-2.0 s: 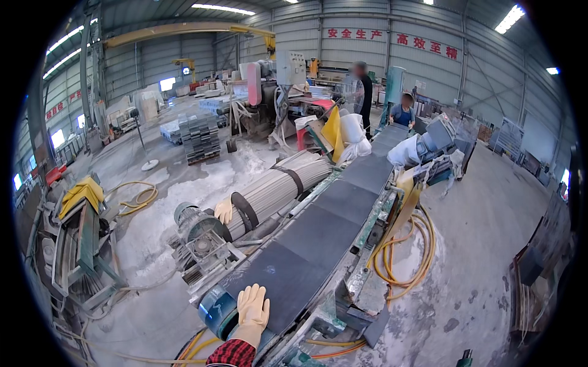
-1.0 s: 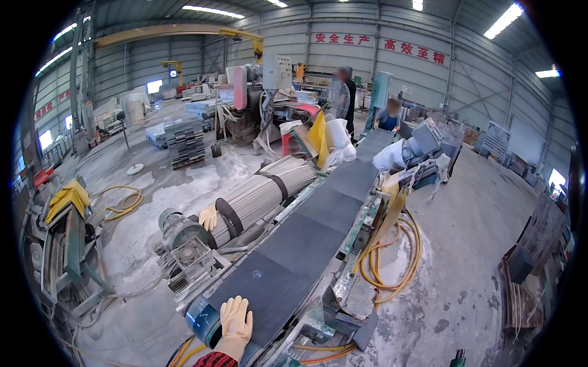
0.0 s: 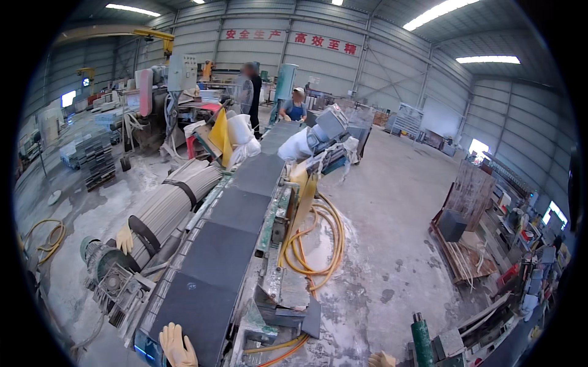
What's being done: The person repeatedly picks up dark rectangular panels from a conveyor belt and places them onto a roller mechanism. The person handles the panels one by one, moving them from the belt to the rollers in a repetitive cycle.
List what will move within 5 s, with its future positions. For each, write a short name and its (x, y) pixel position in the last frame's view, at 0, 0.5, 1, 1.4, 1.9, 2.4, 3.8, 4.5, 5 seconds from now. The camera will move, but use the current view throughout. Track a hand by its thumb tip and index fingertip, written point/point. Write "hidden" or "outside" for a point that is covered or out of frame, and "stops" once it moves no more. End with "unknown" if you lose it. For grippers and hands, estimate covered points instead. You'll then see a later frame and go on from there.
dark square stone panel: (195, 312) (195, 312) (195, 312) (198, 326) (218, 312) (221, 327) hidden outside outside
left hand: (186, 341)/(179, 329) (186, 342)/(180, 333) (179, 344)/(161, 332) (166, 345)/(163, 342) (153, 304)/(160, 299) (162, 321)/(164, 304) outside outside outside
right hand: (382, 350)/(374, 353) (384, 354)/(377, 355) (372, 349)/(368, 354) (378, 366)/outside outside outside unknown

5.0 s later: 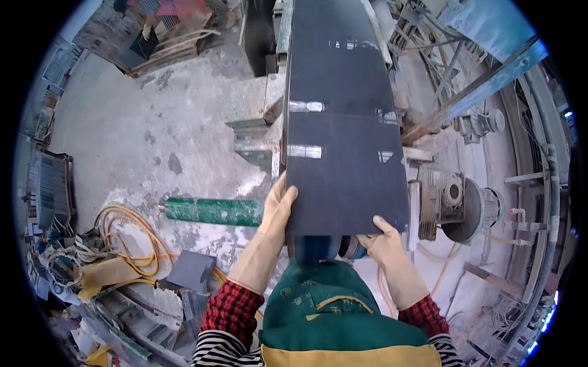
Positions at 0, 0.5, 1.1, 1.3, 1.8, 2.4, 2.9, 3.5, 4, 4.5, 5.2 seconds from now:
dark square stone panel: (345, 174) (223, 308) stops
left hand: (298, 187)/(299, 169) (235, 264)/(231, 251) (247, 342)/(241, 334) (241, 356)/(235, 349) outside outside outside outside outside outside outside
right hand: (377, 214)/(367, 214) (371, 219)/(361, 216) (338, 211)/(330, 202) (379, 203)/(372, 192) (396, 247)/(395, 241) (363, 286)/(361, 280) (299, 272)/(301, 265) (228, 255)/(228, 252) (227, 280)/(229, 277) (241, 277)/(242, 274) (237, 282)/(239, 276)

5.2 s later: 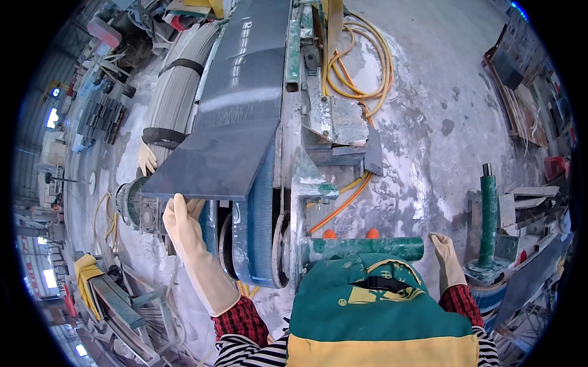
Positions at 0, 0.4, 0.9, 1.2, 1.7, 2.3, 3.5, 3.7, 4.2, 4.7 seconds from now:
dark square stone panel: (219, 163) (215, 166) (209, 172) (206, 177) (199, 187) (203, 200) (508, 296) (507, 315) (508, 322) (504, 314)
left hand: (177, 195)/(187, 194) (175, 198)/(187, 195) (176, 203)/(190, 201) (178, 206)/(191, 206) (178, 216)/(191, 205) (197, 230)/(203, 208) (481, 322)/(489, 317) (490, 335)/(497, 324) (504, 312)/(506, 312) (502, 291)/(498, 292)
right hand: (432, 236)/(429, 234) (433, 239)/(430, 236) (432, 240)/(429, 238) (433, 237)/(430, 235) (435, 232)/(432, 231) (423, 211)/(420, 207) (493, 307)/(487, 289) (486, 326)/(485, 310) (470, 346)/(474, 334) (462, 335)/(463, 331)

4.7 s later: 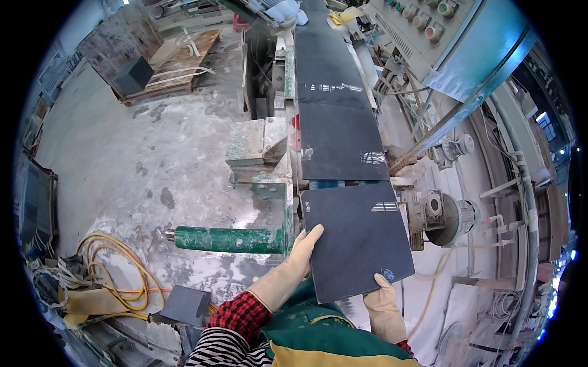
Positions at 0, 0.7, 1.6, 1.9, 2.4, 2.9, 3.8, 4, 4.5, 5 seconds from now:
dark square stone panel: (356, 240) (353, 224) (349, 218) (339, 230) stops
left hand: (322, 228)/(325, 224) (311, 247)/(307, 256) (273, 247)/(267, 253) (213, 316)/(221, 321) outside outside outside outside outside outside
right hand: (376, 275)/(374, 264) (364, 267)/(363, 260) (363, 256)/(351, 274) (354, 263)/(343, 276) (365, 227)/(347, 226) (422, 231)/(409, 221) (274, 285)/(264, 287) (230, 294)/(226, 297) (227, 281)/(231, 281) (228, 295)/(227, 298)

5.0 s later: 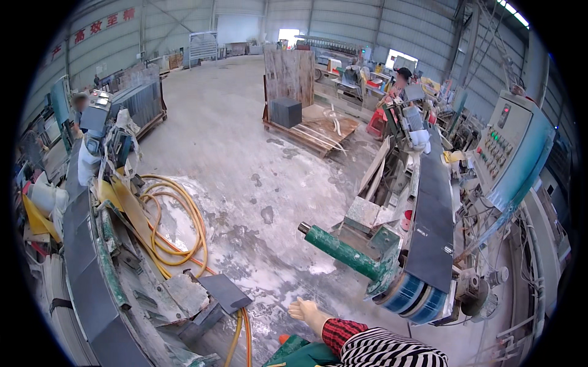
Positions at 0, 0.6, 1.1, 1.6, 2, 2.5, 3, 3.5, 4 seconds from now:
left hand: outside outside outside outside outside outside outside outside/(141, 361) (138, 339)/(124, 332)
right hand: (298, 299)/(289, 303) (306, 297)/(299, 303) (297, 294)/(300, 302) (298, 296)/(294, 303) (293, 299)/(289, 307) (290, 300)/(288, 307) (302, 297)/(300, 303) (308, 305)/(308, 310) (325, 308)/(323, 313)

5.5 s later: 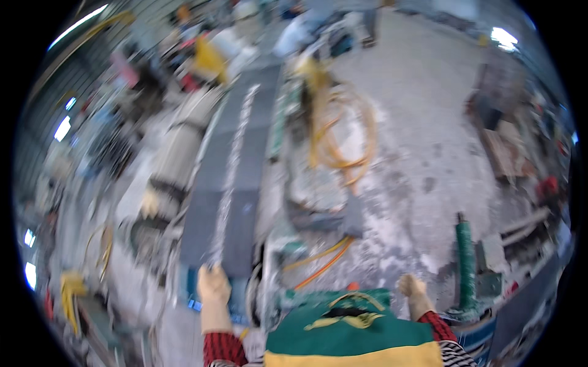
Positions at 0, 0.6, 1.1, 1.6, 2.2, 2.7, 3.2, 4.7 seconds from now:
dark square stone panel: (221, 229) (215, 240) (199, 234) (200, 237) (190, 249) (409, 272) (506, 334) (512, 334)
left hand: (207, 267)/(215, 264) (203, 278)/(205, 277) (166, 245)/(180, 232) (169, 245)/(180, 243) (187, 281)/(188, 267) (380, 319)/(385, 294) (466, 338)/(474, 328) (488, 315)/(487, 313)
right hand: (409, 275)/(405, 276) (406, 269)/(401, 272) (405, 269)/(400, 272) (405, 273)/(400, 275) (385, 263)/(377, 263) (423, 269)/(407, 264) (476, 350)/(475, 336) (468, 360)/(467, 353)

